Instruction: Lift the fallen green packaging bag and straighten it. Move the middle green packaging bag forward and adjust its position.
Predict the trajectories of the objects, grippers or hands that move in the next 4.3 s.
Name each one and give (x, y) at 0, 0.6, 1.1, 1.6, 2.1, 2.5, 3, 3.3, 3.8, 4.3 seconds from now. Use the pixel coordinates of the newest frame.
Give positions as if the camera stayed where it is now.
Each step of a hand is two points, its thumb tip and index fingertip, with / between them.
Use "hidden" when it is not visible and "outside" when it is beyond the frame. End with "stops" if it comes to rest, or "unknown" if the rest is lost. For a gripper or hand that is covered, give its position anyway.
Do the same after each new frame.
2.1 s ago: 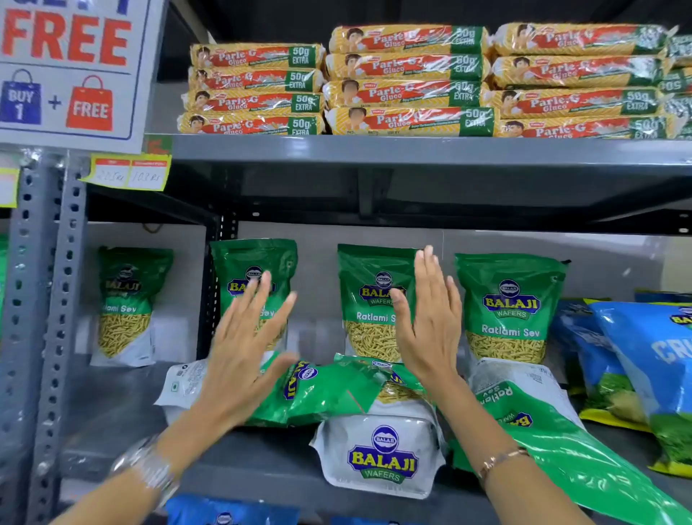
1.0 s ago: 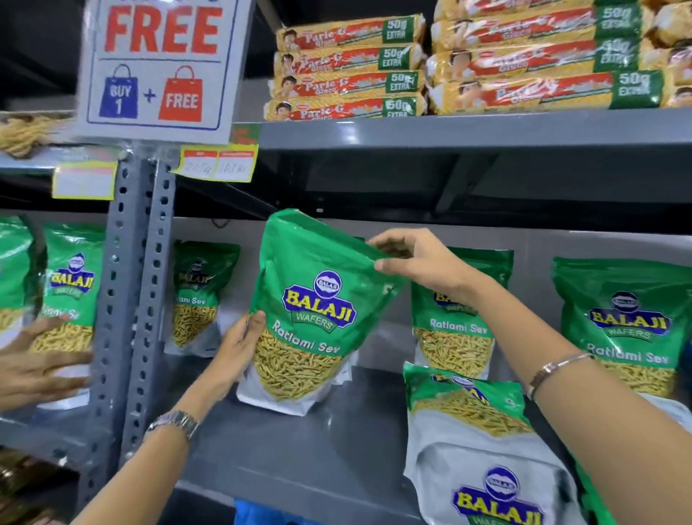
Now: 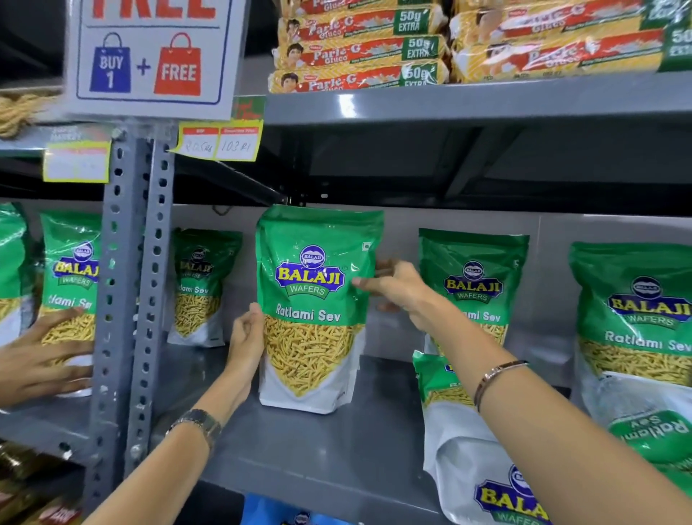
green Balaji Ratlami Sev bag: (476, 444) (476, 444) (476, 444) (476, 444) (501, 445) (490, 356) (499, 340) stops
left hand: (255, 304)/(262, 311) (281, 324)/(275, 321) (271, 332)/(270, 338) (263, 337)/(230, 337) (468, 399)/(455, 417) (451, 380)/(435, 344) (455, 397)/(426, 333) (465, 384)/(434, 336) (474, 379)/(431, 334) (484, 387)/(455, 353)
right hand: (351, 282)/(371, 269) (335, 315)/(350, 314) (329, 320)/(350, 320) (385, 305)/(403, 302) (499, 396)/(522, 400) (496, 333)/(539, 313) (527, 324)/(545, 306) (539, 319)/(552, 311) (532, 365)/(528, 329) (515, 393)/(508, 342)

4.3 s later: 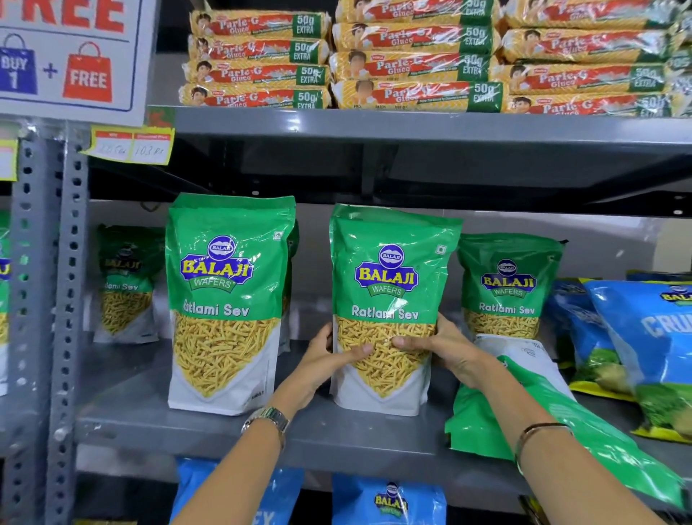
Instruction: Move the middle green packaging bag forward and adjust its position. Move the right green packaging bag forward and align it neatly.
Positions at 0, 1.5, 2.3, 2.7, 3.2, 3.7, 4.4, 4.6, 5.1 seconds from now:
green Balaji Ratlami Sev bag: (537, 413) (553, 420) (555, 317) (537, 317) (535, 318) (532, 318) (547, 321) (549, 324) (552, 324)
left hand: (373, 349)/(355, 325) (453, 455)/(483, 407) (517, 233)/(495, 214) (490, 254)/(483, 207) (527, 306)/(497, 257) (530, 373)/(524, 307) (547, 384)/(544, 317) (558, 411)/(528, 325) (568, 413)/(535, 322)
right hand: (393, 350)/(400, 314) (602, 355)/(585, 335) (573, 304)/(580, 295) (555, 293)/(560, 294) (560, 312)/(561, 304) (541, 390)/(534, 353) (559, 400)/(552, 357) (570, 400)/(560, 356) (583, 405)/(564, 357)

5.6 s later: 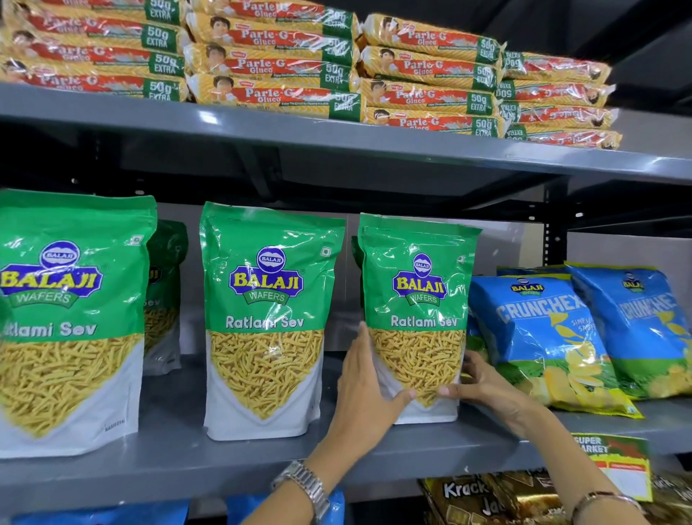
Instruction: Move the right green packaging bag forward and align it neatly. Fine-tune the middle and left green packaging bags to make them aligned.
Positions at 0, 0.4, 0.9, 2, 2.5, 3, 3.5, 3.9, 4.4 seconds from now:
green Balaji Ratlami Sev bag: (267, 323) (267, 323) (267, 323) (272, 321) (290, 323) (296, 323) (289, 323) stops
green Balaji Ratlami Sev bag: (416, 319) (418, 320) (428, 320) stops
left hand: (420, 387)/(362, 317) (407, 399)/(373, 350) (423, 399)/(386, 350) (250, 406)/(212, 361) (263, 410)/(237, 379) (271, 415)/(246, 372) (258, 417)/(232, 365) outside (11, 404)/(1, 372)
right hand: (442, 406)/(443, 355) (433, 407)/(433, 359) (445, 404)/(443, 357) (270, 413)/(282, 365) (284, 413)/(303, 361) (289, 415)/(304, 363) (279, 401)/(315, 351) (116, 389)/(170, 327) (60, 398)/(124, 356)

